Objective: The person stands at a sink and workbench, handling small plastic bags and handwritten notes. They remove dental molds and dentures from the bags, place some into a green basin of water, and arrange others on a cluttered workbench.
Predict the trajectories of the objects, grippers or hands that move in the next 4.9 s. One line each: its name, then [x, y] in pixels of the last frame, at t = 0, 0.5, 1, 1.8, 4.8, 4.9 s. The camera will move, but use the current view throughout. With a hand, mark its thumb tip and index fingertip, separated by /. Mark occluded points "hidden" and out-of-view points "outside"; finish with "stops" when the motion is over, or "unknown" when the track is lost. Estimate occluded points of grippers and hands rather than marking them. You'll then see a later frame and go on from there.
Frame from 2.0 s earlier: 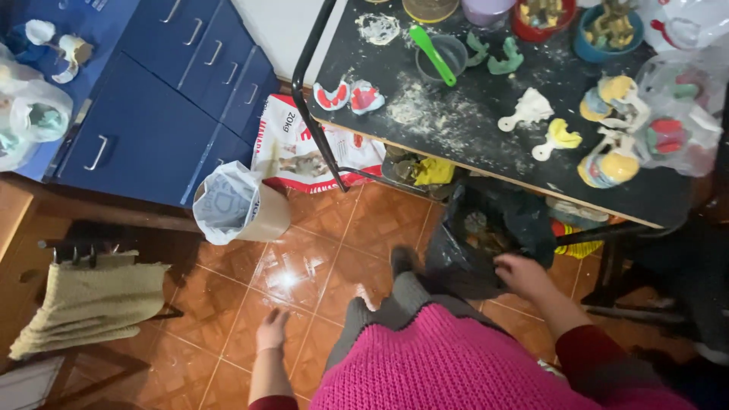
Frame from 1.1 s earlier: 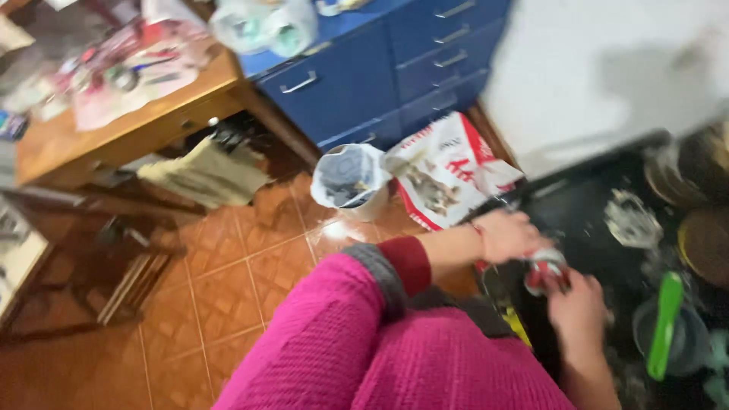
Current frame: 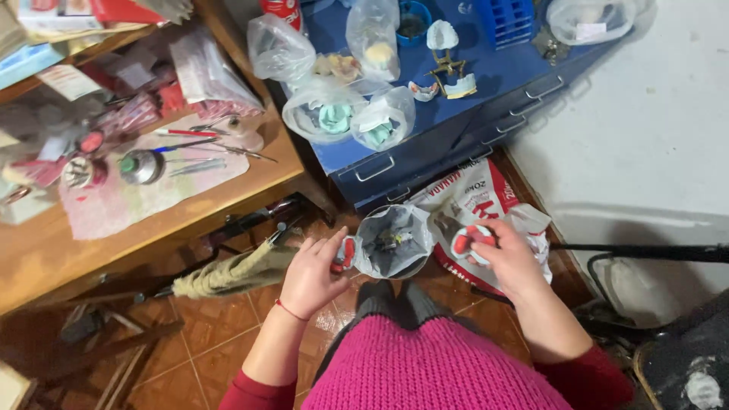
horseshoe dental cast with red wax: [344, 253] [351, 252] [315, 287] [233, 237] hidden hidden
rounded dental cast with red wax: [473, 243] [477, 253] [447, 266] [296, 199] hidden hidden
left hand: [345, 279]/[346, 230] [337, 281]/[335, 232] [283, 336]/[277, 287] [201, 271]/[197, 238] [540, 57]/[548, 55] [550, 46]/[558, 43]
right hand: [475, 245]/[476, 226] [470, 254]/[468, 238] [432, 278]/[429, 259] [277, 210]/[276, 197] [475, 297]/[476, 307] [498, 275]/[497, 286]

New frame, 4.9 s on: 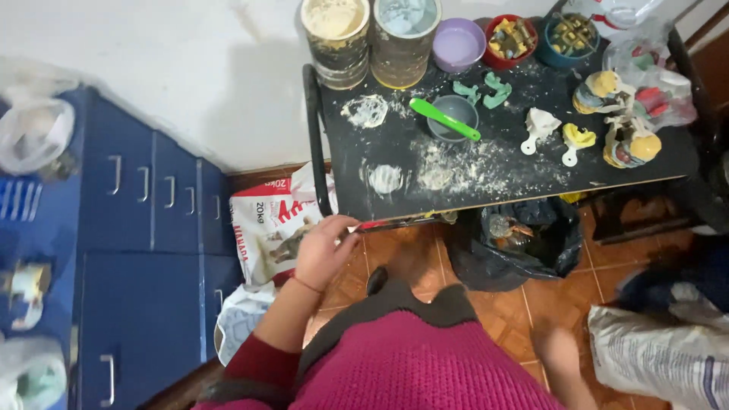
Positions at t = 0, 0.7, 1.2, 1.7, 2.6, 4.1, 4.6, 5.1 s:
clear gray mixing bowl: [452, 118] [381, 132] [373, 148] [364, 150] stops
green spatula: [444, 118] [361, 143] [366, 151] [357, 153] stops
tray with yellow dental impression: [576, 141] [576, 141] [576, 141] [602, 150] [704, 240] [549, 166] [558, 173] [558, 173]
articulator with yellow dental casts: [630, 142] [630, 142] [630, 142] [630, 142] [630, 142] [630, 142] [668, 144] [711, 152]
left hand: [356, 236]/[356, 225] [317, 194]/[317, 184] [348, 169]/[350, 163] [432, 202]/[437, 195] [502, 226]/[508, 219] [479, 221]/[485, 214] [468, 188]/[472, 182] [464, 187]/[468, 179]
right hand: [535, 328]/[543, 330] [386, 184]/[385, 180] [396, 199]/[390, 188] [560, 177]/[582, 188] [666, 271]/[656, 269] [537, 187]/[556, 188] [587, 187]/[634, 155] [637, 183]/[692, 162]

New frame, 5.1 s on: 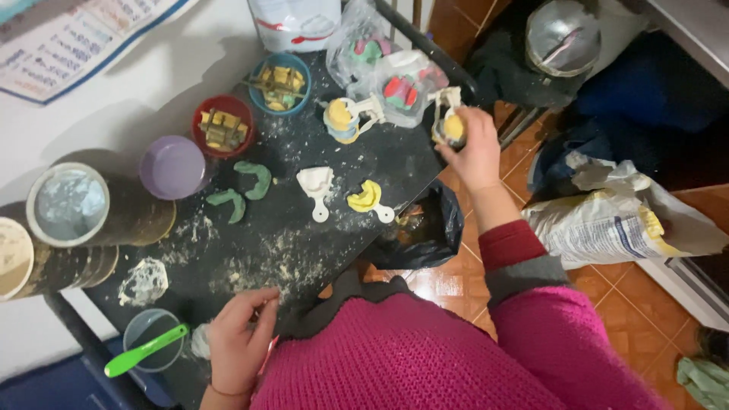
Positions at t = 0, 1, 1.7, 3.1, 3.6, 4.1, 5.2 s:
articulator with yellow and blue dental casts: [349, 118] [349, 118] [349, 118] [342, 117] [399, 136] [421, 134] [412, 133]
left hand: [273, 305]/[272, 294] [277, 310]/[276, 299] [277, 313]/[277, 303] [255, 325]/[253, 317] [266, 313]/[265, 303] [268, 313]/[269, 303] [261, 322]/[259, 313]
right hand: [439, 150]/[459, 113] [391, 155]/[385, 174] [435, 192]/[424, 201] [366, 114]/[366, 102] [420, 151]/[426, 134] [436, 151]/[447, 138] [395, 151]/[391, 169]

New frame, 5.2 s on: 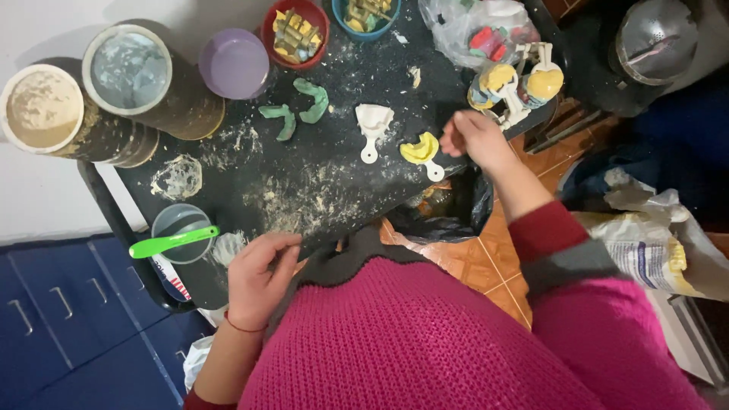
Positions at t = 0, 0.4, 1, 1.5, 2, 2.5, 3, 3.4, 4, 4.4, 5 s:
tray with yellow dental impression: [421, 153] [421, 153] [427, 165] [547, 196] [628, 310] [543, 207] [421, 111] [424, 101] stops
white dental impression tray: [372, 128] [372, 128] [372, 128] [372, 128] [372, 128] [372, 128] [372, 128] [372, 128] [360, 123] [541, 182] [551, 354]
left hand: [293, 249]/[294, 240] [315, 248]/[317, 238] [317, 252]/[320, 242] [347, 246]/[350, 238] [381, 246]/[386, 235] [396, 250]/[402, 241] [314, 247]/[316, 237] [290, 242]/[293, 232] [290, 240]/[293, 230] [338, 230]/[342, 221] [408, 248]/[412, 242]
right hand: [459, 113]/[448, 132] [442, 171]/[447, 185] [447, 179]/[440, 186] [556, 218]/[546, 208] [623, 324]/[614, 314] [550, 222]/[545, 217] [427, 130]/[428, 130] [363, 152]/[386, 146] [375, 144]/[375, 143] [570, 211]/[560, 198] [594, 331]/[594, 332]

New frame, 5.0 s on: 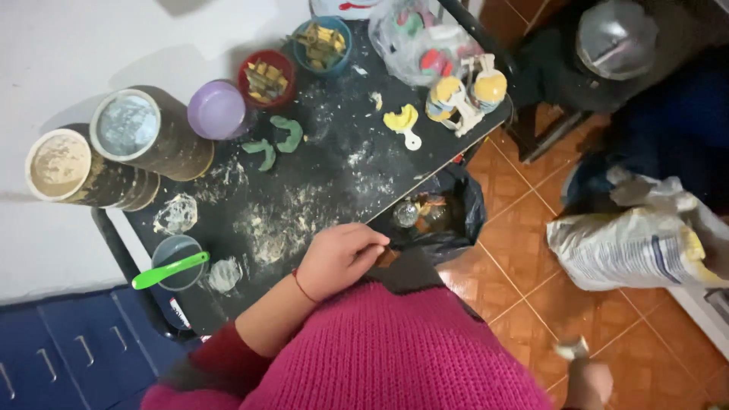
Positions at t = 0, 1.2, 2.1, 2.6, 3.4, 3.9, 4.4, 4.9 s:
white dental impression tray: [572, 350] [375, 118] stops
small green dental impression: [261, 151] [261, 151] [229, 164] [209, 171] [219, 150] [219, 150] [219, 150] hidden
large green dental impression: [288, 133] [288, 133] [236, 149] [239, 153] [232, 130] stops
left hand: [380, 247]/[383, 241] [282, 223]/[278, 213] [243, 157]/[229, 149] [263, 175]/[251, 162] [290, 229]/[282, 214] [377, 198]/[379, 186] [562, 188]/[566, 178] [651, 51]/[651, 42]
right hand: [613, 319]/[613, 321] [389, 131]/[395, 127] [380, 163]/[381, 154] [503, 188]/[510, 189] [514, 274]/[523, 271] [494, 380]/[499, 393] [580, 335]/[583, 334] [678, 238]/[677, 235]

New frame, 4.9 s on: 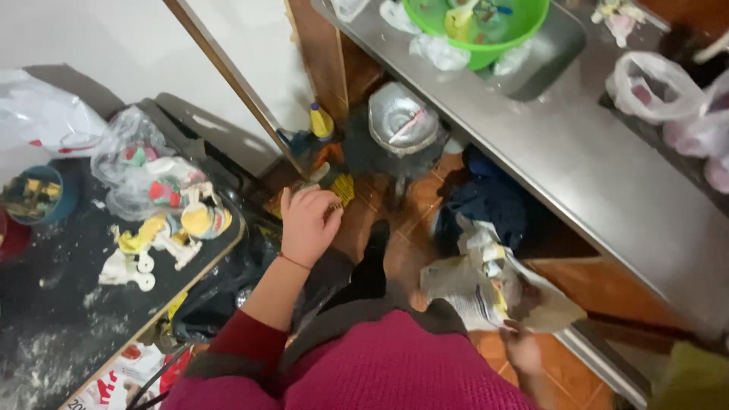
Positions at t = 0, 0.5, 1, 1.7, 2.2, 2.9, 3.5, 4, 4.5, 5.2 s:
red rubber mixing bowl: hidden outside outside [309, 215] [252, 295] [212, 277] [231, 293] [225, 297] [230, 292] [226, 303]
purple spatula: hidden outside outside [285, 209] [246, 265] hidden hidden hidden [232, 302] [246, 289]
left hand: [340, 212]/[337, 205] outside outside [308, 232]/[311, 221] [252, 319]/[251, 309] [224, 286]/[200, 278] [221, 281]/[229, 284] [222, 276]/[219, 282] [237, 293]/[232, 289] [226, 278]/[234, 282]
right hand: [501, 328]/[505, 321] [576, 240]/[580, 236] [593, 173]/[592, 172] [306, 209]/[304, 195] [268, 269]/[273, 260] [243, 279]/[248, 278] [255, 297]/[259, 293] [263, 303]/[265, 293] [242, 309]/[253, 311] [265, 310]/[269, 301]

